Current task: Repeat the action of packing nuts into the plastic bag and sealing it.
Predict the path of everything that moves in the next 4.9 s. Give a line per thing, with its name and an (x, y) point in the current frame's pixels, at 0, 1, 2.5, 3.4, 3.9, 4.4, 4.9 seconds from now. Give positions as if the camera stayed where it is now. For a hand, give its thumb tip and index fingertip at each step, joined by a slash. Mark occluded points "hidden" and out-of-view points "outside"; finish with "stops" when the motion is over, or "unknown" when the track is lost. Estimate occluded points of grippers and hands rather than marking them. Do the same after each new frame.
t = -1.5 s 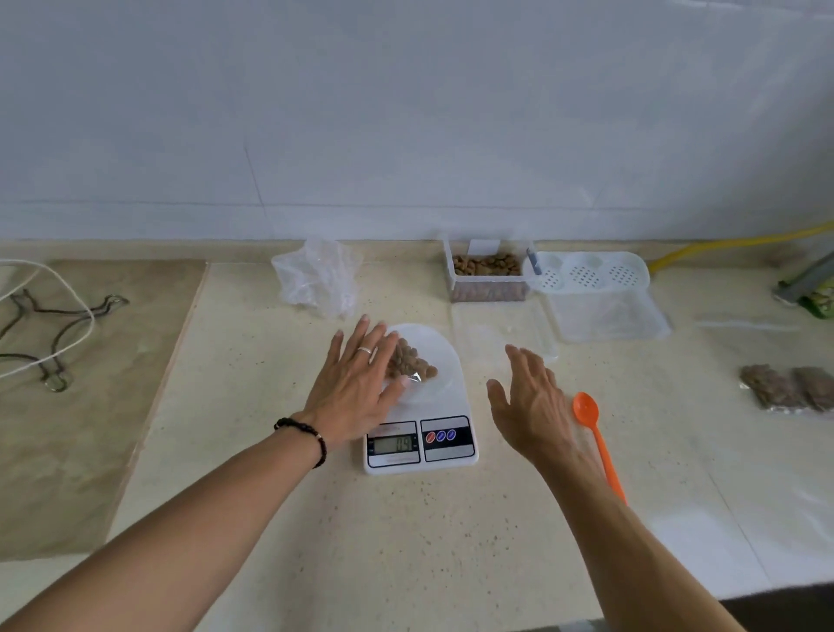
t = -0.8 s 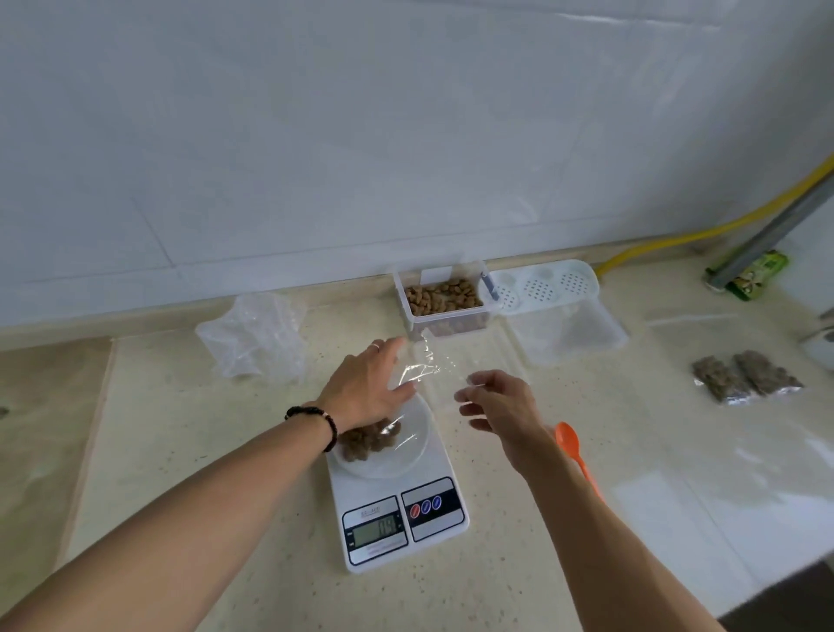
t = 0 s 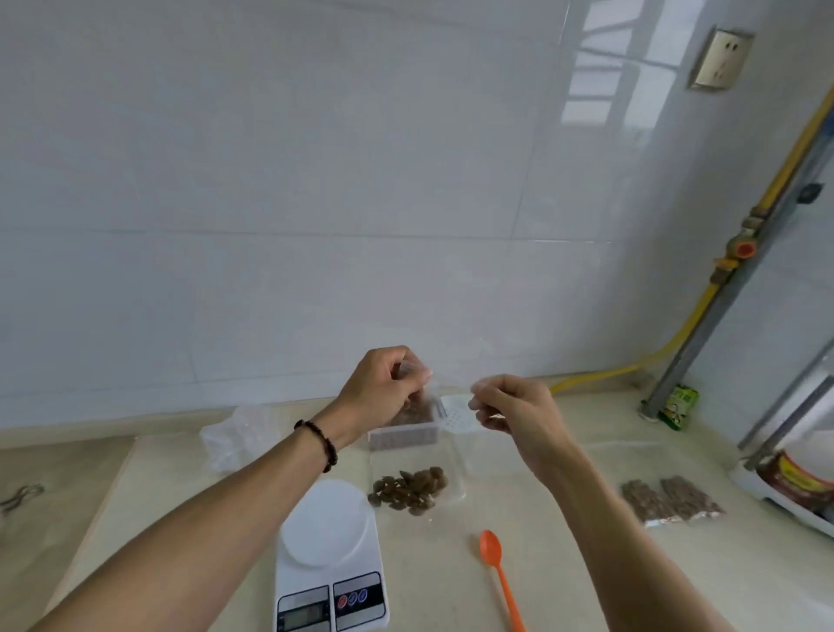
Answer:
clear plastic zip bag: (417, 456) (546, 425) (637, 492) (640, 484) stops
clear plastic zip bag: hidden hidden hidden (510, 451) (507, 411) (384, 470) (334, 521)
left hand: (427, 371)/(423, 383) (543, 360)/(545, 372) (634, 487)/(616, 455) (513, 467)/(499, 445) (509, 408)/(488, 387) (341, 460)/(353, 449) (291, 496)/(297, 478)
right hand: (474, 389)/(470, 396) (582, 366)/(580, 373) (663, 476)/(655, 469) (549, 437)/(547, 421) (542, 404)/(538, 393) (432, 458)/(430, 439) (379, 504)/(389, 484)

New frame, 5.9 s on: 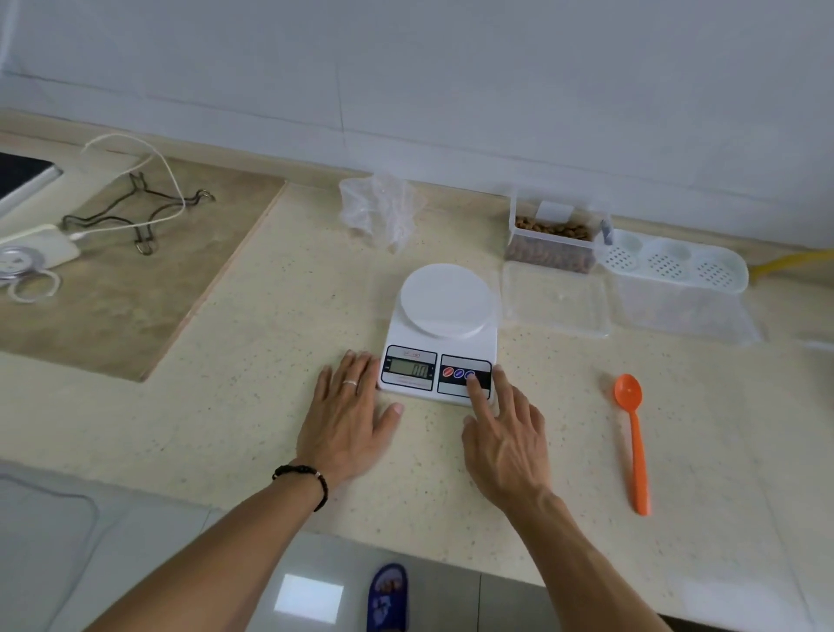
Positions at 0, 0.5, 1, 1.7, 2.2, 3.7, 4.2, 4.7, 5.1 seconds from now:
clear plastic zip bag: (447, 297) (447, 297) (447, 297) (447, 297) (462, 312) (480, 246) (488, 235) (497, 230) (490, 227)
orange plastic spoon: (636, 440) (636, 440) (636, 440) (601, 341) (526, 280) (524, 206) (582, 208) (586, 231) (563, 236)
left hand: (395, 402)/(375, 354) (395, 401)/(374, 353) (435, 415)/(422, 363) (488, 329)/(471, 302) (470, 290)/(451, 255) (509, 241)/(494, 186) (516, 230)/(501, 188) (527, 216)/(505, 196) (515, 215)/(502, 187)
right hand: (472, 419)/(478, 380) (469, 418)/(472, 379) (533, 432)/(547, 391) (606, 359)/(600, 354) (509, 299)/(512, 293) (498, 218)/(504, 230) (594, 211)/(580, 209) (609, 220)/(598, 221) (589, 232)/(581, 229)

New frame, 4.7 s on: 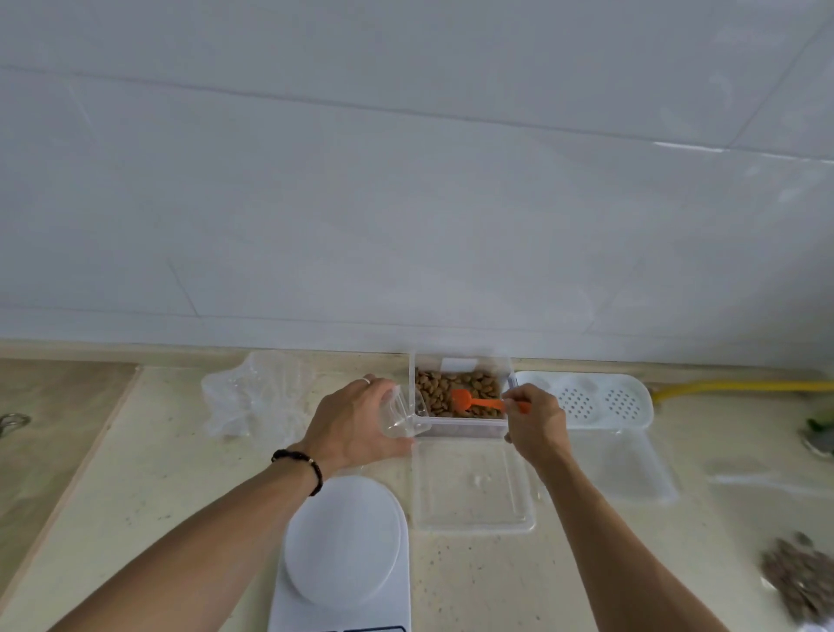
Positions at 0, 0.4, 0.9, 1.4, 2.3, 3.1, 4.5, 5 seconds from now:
clear plastic zip bag: (397, 414) (392, 398) (421, 387) stops
orange plastic spoon: (491, 404) (470, 404) (495, 372) (492, 362) (498, 380) (513, 387) (501, 367) (491, 406)
left hand: (420, 439)/(397, 392) (411, 417)/(394, 369) (438, 402)/(412, 368) (439, 401)/(412, 362) (429, 400)/(406, 361) (431, 402)/(407, 362) (439, 402)/(413, 361) (433, 405)/(411, 362)
right hand: (512, 400)/(501, 401) (495, 408)/(486, 405) (529, 384)/(521, 380) (521, 361)/(509, 364) (525, 395)/(519, 388) (537, 386)/(522, 387) (529, 368)/(513, 370) (520, 411)/(506, 405)

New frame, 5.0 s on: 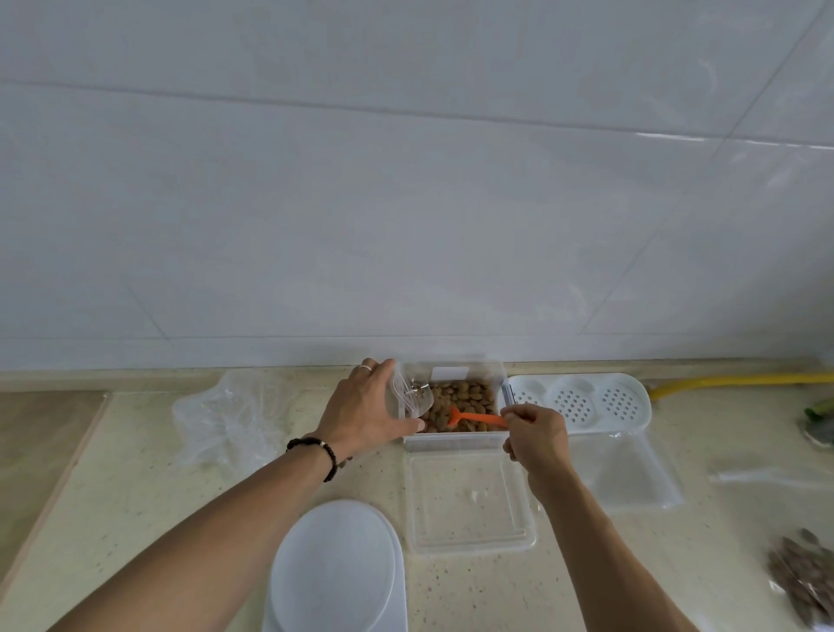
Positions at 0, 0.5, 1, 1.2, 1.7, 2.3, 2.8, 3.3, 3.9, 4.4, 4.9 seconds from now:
clear plastic zip bag: (409, 399) (412, 393) (424, 390) (458, 398) (518, 566) outside (352, 594) (323, 583) (316, 609) stops
orange plastic spoon: (485, 418) (490, 383) (491, 380) (563, 401) outside outside stops
left hand: (424, 422)/(398, 375) (427, 416)/(397, 360) (446, 410)/(409, 341) (479, 432)/(437, 341) (547, 616)/(506, 487) outside/(478, 533) (342, 551)/(343, 558) (298, 532)/(312, 493) outside/(213, 622) outside/(208, 626) (323, 583)/(312, 498)
right hand: (516, 421)/(501, 416) (527, 399)/(517, 392) (530, 386)/(514, 385) (614, 441)/(598, 423) outside (525, 623)/(502, 621) (425, 557)/(420, 560) (424, 541)/(449, 507) outside/(372, 575) outside/(357, 573) (433, 570)/(463, 518)

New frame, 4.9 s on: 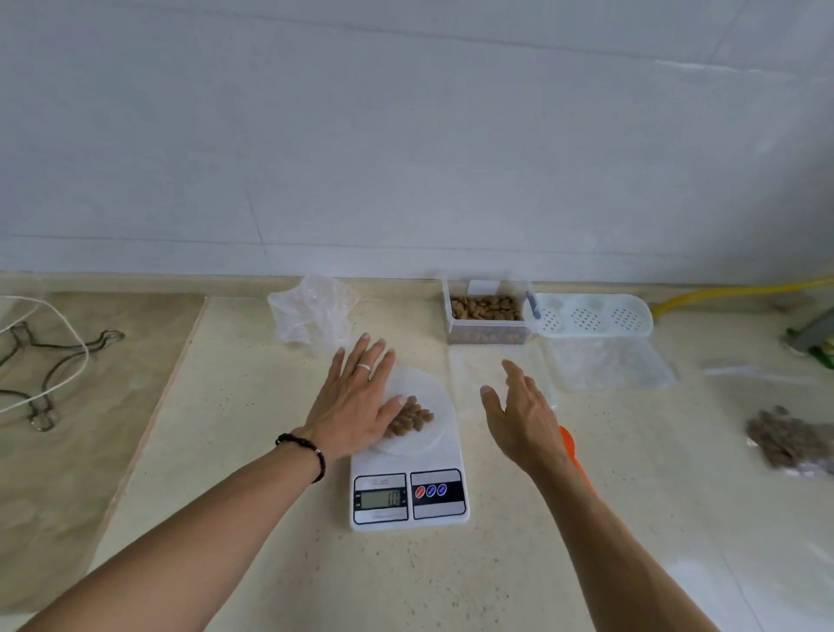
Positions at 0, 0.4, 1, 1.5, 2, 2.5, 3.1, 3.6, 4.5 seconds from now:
clear plastic zip bag: (410, 413) (411, 419) (439, 356) (476, 347) (517, 337) (623, 332) (784, 350) outside (825, 425)
left hand: (405, 392)/(389, 347) (438, 383)/(433, 340) (444, 301)/(430, 306) (466, 253)/(463, 262) (503, 243)/(502, 259) (647, 243)/(649, 257) (799, 281)/(793, 295) outside (790, 358)/(789, 356)
right hand: (485, 387)/(504, 361) (478, 406)/(483, 405) (490, 323)/(486, 320) (540, 268)/(539, 286) (543, 243)/(542, 261) (671, 257)/(665, 268) (825, 282)/outside outside outside

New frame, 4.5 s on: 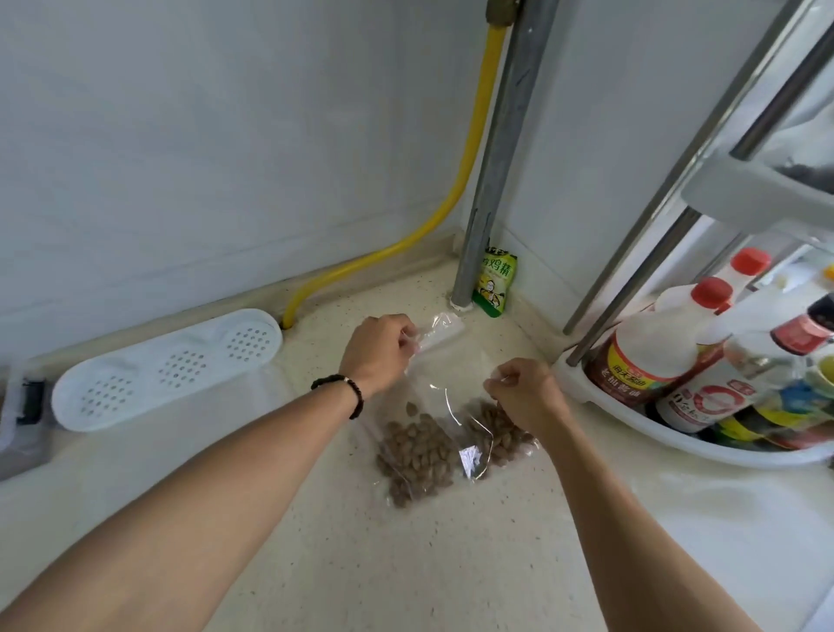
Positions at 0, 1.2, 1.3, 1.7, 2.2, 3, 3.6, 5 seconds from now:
clear plastic zip bag: hidden (196, 439) (196, 437) (103, 428) outside outside stops
left hand: (411, 340)/(415, 336) (154, 501)/(135, 454) (157, 501)/(139, 456) (74, 435)/(52, 388) outside outside outside outside
right hand: (489, 381)/(492, 384) (232, 431)/(261, 383) (245, 423)/(258, 385) (157, 414)/(138, 415) outside outside outside outside

